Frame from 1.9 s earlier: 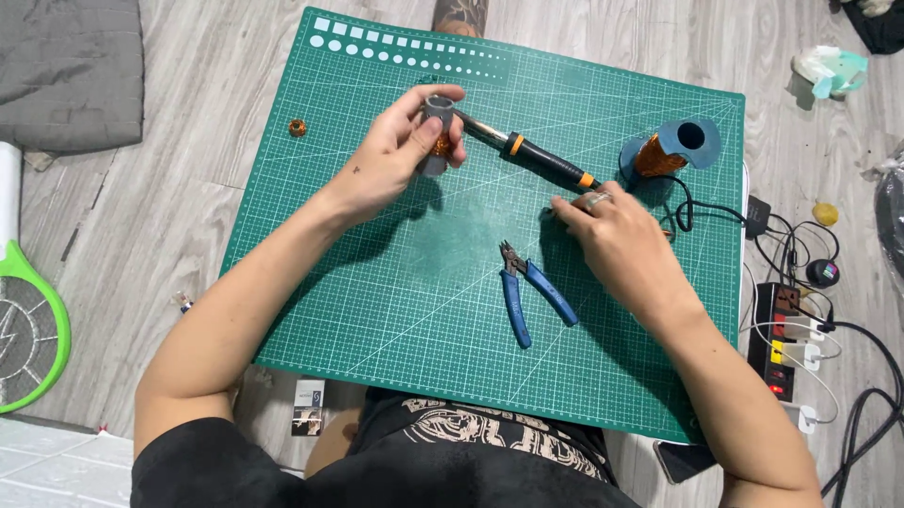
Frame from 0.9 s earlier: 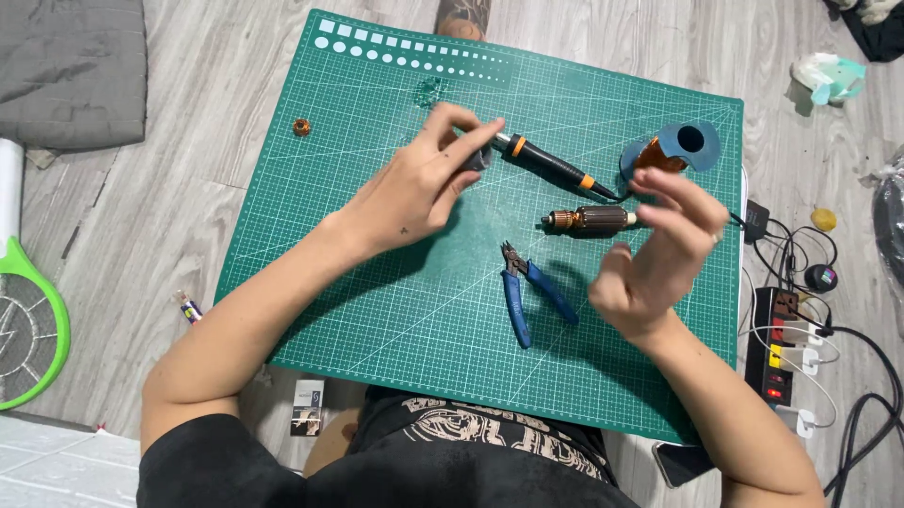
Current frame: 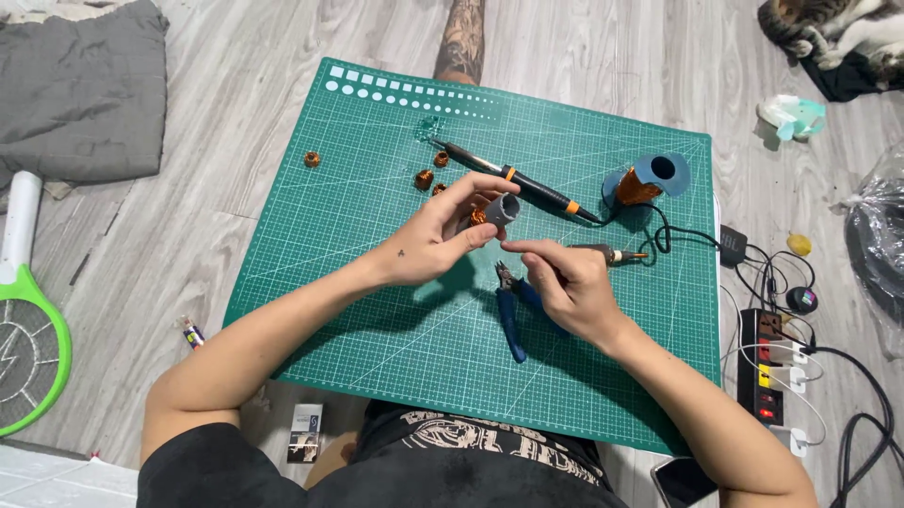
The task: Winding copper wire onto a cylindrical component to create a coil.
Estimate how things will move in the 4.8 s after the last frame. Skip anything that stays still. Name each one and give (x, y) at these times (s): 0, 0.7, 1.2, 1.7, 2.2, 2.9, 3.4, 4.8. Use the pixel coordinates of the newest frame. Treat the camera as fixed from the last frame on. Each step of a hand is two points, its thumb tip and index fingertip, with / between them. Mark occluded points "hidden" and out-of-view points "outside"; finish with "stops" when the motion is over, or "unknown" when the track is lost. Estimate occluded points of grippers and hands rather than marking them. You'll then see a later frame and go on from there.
grey plastic tube with copper coil: (490, 214) (501, 263) (498, 240) (496, 229) (502, 265) (503, 248) (494, 235) (500, 286)
left hand: (498, 234)/(516, 194) (498, 287)/(527, 253) (502, 266)/(511, 235) (500, 250)/(510, 211) (501, 286)/(524, 237) (501, 262)/(510, 231) (496, 260)/(504, 232) (497, 305)/(518, 247)
right hand: (522, 258)/(507, 246) (530, 245)/(531, 236) (519, 257)/(520, 247) (526, 255)/(519, 247) (530, 248)/(537, 241) (539, 253)/(526, 242) (515, 264)/(510, 252) (544, 248)/(529, 239)

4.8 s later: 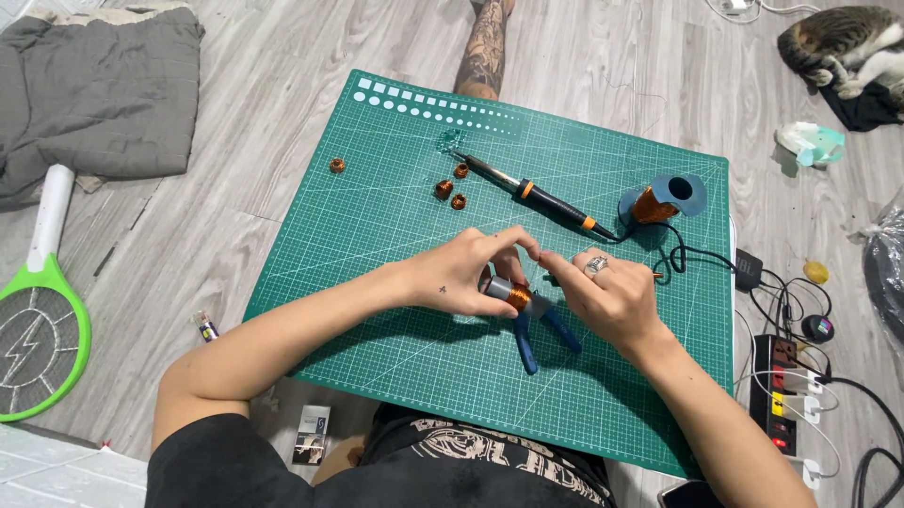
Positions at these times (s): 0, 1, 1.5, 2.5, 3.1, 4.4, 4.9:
grey plastic tube with copper coil: (516, 295) (522, 282) (511, 238) (518, 240) (501, 218) (446, 146) (415, 127)
motor armature with metal shaft: (614, 272) (614, 272) (614, 272) (614, 272) (597, 271) (596, 255) (587, 259)
left hand: (512, 314)/(535, 258) (516, 296)/(531, 267) (516, 258)/(520, 234) (533, 256)/(531, 237) (520, 230)/(516, 216) (457, 153)/(445, 133) (427, 132)/(412, 118)
right hand: (560, 260)/(546, 250) (550, 258)/(550, 253) (532, 265)/(529, 252) (537, 274)/(542, 255) (586, 293)/(583, 267) (585, 267)/(586, 236) (574, 276)/(575, 242)

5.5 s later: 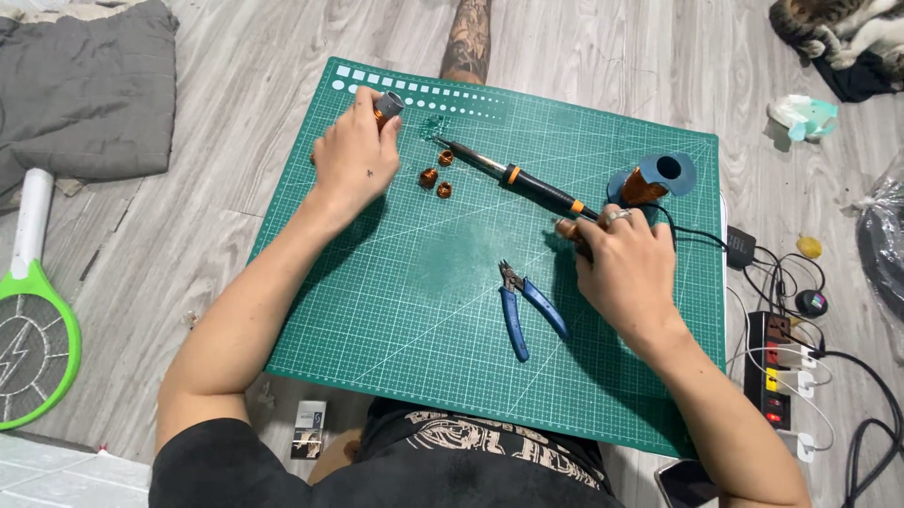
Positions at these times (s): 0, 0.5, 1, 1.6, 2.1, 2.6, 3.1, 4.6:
grey plastic tube with copper coil: (384, 111) (380, 92) (324, 68) (341, 86) (342, 83) (292, 64) (291, 64) (511, 250)
motor armature with metal shaft: (581, 238) (573, 245) (564, 242) (579, 234) (590, 221) (581, 236) (572, 246) (572, 253)
left hand: (395, 121)/(377, 103) (399, 98)/(381, 79) (340, 60)/(326, 56) (357, 85)/(336, 74) (358, 82)/(340, 73) (304, 60)/(293, 56) (302, 58)/(286, 54) (511, 268)/(531, 236)
right hand: (580, 253)/(582, 223) (583, 258)/(571, 228) (573, 252)/(564, 223) (572, 250)/(585, 218) (579, 240)/(607, 198) (597, 249)/(577, 219) (571, 266)/(581, 236) (542, 246)/(539, 235)

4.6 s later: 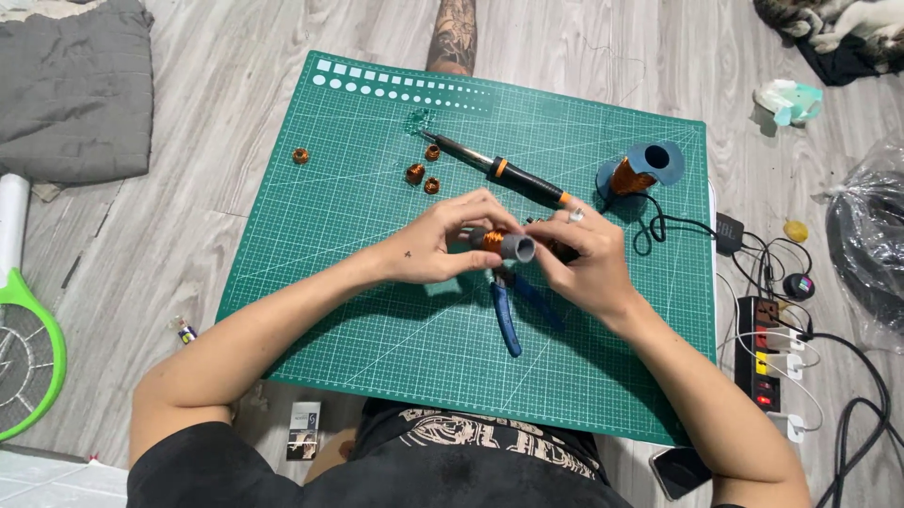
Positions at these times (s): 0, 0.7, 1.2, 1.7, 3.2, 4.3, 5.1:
grey plastic tube with copper coil: (499, 243) (492, 224) (501, 245) (493, 266) (488, 229) (501, 230) (481, 219)
motor armature with metal shaft: (561, 247) (561, 247) (561, 247) hidden (525, 259) (530, 257) (524, 267)
left hand: (499, 261)/(519, 228) (499, 246)/(490, 218) (497, 260)/(505, 225) (493, 289)/(509, 244) (494, 252)/(494, 224) (492, 231)/(511, 218) (495, 232)/(495, 207)
right hand: (530, 238)/(527, 227) (519, 247)/(513, 235) (532, 240)/(526, 230) (520, 248)/(513, 237) (513, 252)/(509, 235) (509, 249)/(518, 238) (507, 279)/(524, 254)

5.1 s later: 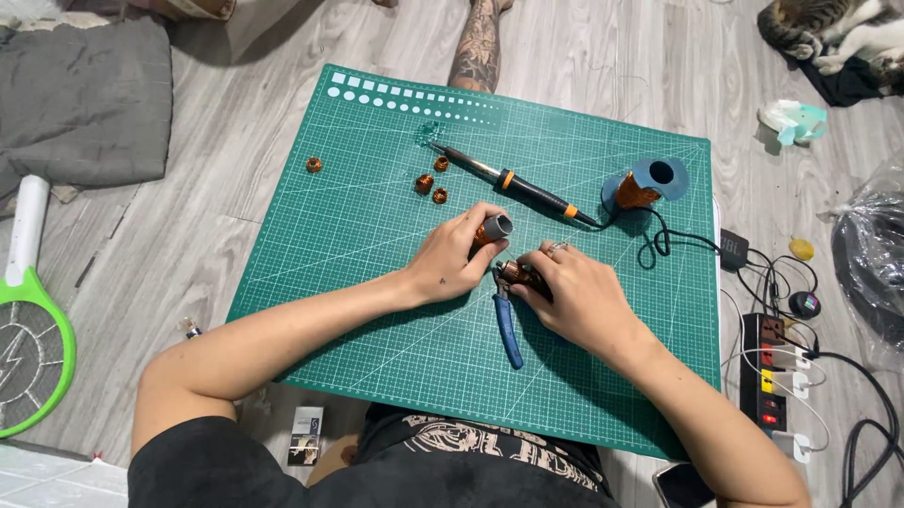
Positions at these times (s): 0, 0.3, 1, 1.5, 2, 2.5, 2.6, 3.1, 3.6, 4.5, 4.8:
grey plastic tube with copper coil: (489, 231) (485, 239) (471, 224) (475, 244) (447, 189) (439, 183) (440, 182) (405, 147) (404, 154) (377, 137) (373, 187)
motor armature with metal shaft: (531, 279) (532, 279) (551, 256) (553, 255) (539, 259) (553, 250) (563, 246) (561, 245) (567, 249) (577, 246) (577, 243)
left hand: (502, 245)/(503, 221) (512, 256)/(500, 235) (500, 236)/(486, 233) (497, 245)/(490, 239) (476, 196)/(459, 190) (460, 188)/(450, 180) (450, 186)/(446, 177) (428, 150)/(412, 145) (431, 147)/(416, 145) (409, 127)/(386, 131) (406, 155)/(388, 162)
right hand: (514, 291)/(531, 267) (516, 291)/(528, 266) (538, 271)/(541, 239) (546, 270)/(542, 239) (535, 275)/(528, 248) (541, 270)/(539, 237) (554, 261)/(553, 229) (553, 261)/(558, 224) (573, 261)/(571, 244) (581, 262)/(589, 238) (577, 261)/(591, 232)

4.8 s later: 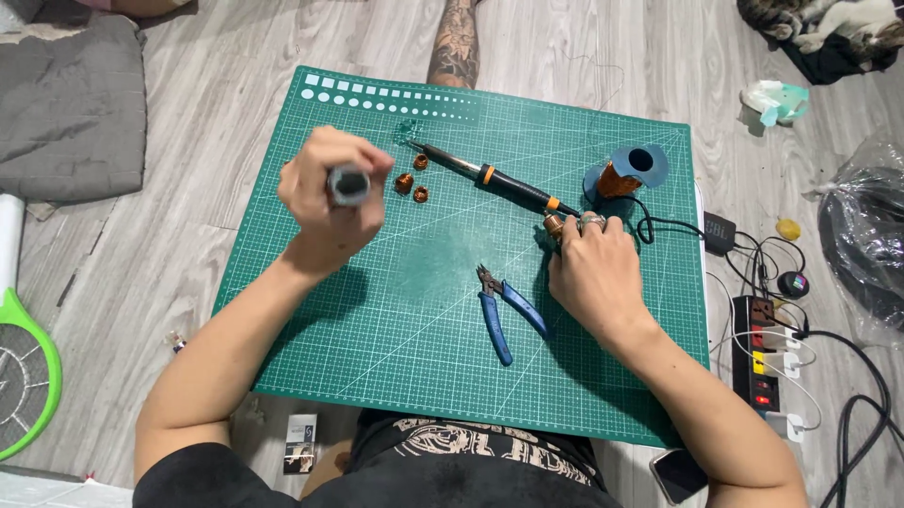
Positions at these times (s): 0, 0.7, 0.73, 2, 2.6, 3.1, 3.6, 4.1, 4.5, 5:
grey plastic tube with copper coil: (346, 188) (308, 100) (310, 105) (302, 107) (455, 222) (467, 253) (462, 247) (470, 261) (482, 272) (485, 285)
motor armature with metal shaft: (561, 234) (540, 256) (535, 261) (552, 253) (514, 301) (514, 301) (514, 301) (514, 301) (514, 301) hidden
left hand: (379, 153)/(359, 161) (343, 82)/(315, 99) (344, 82)/(316, 99) (320, 111)/(302, 103) (478, 224)/(460, 217) (495, 267)/(479, 239) (490, 256)/(476, 239) (485, 286)/(479, 242) (487, 296)/(500, 257) (487, 310)/(511, 253)
right hand: (563, 252)/(575, 223) (564, 266)/(537, 243) (562, 269)/(535, 246) (571, 268)/(545, 233) (504, 273)/(502, 236) (488, 280)/(489, 248) (508, 256)/(499, 245) (507, 258)/(501, 246) (518, 251)/(519, 242) (511, 266)/(512, 253)

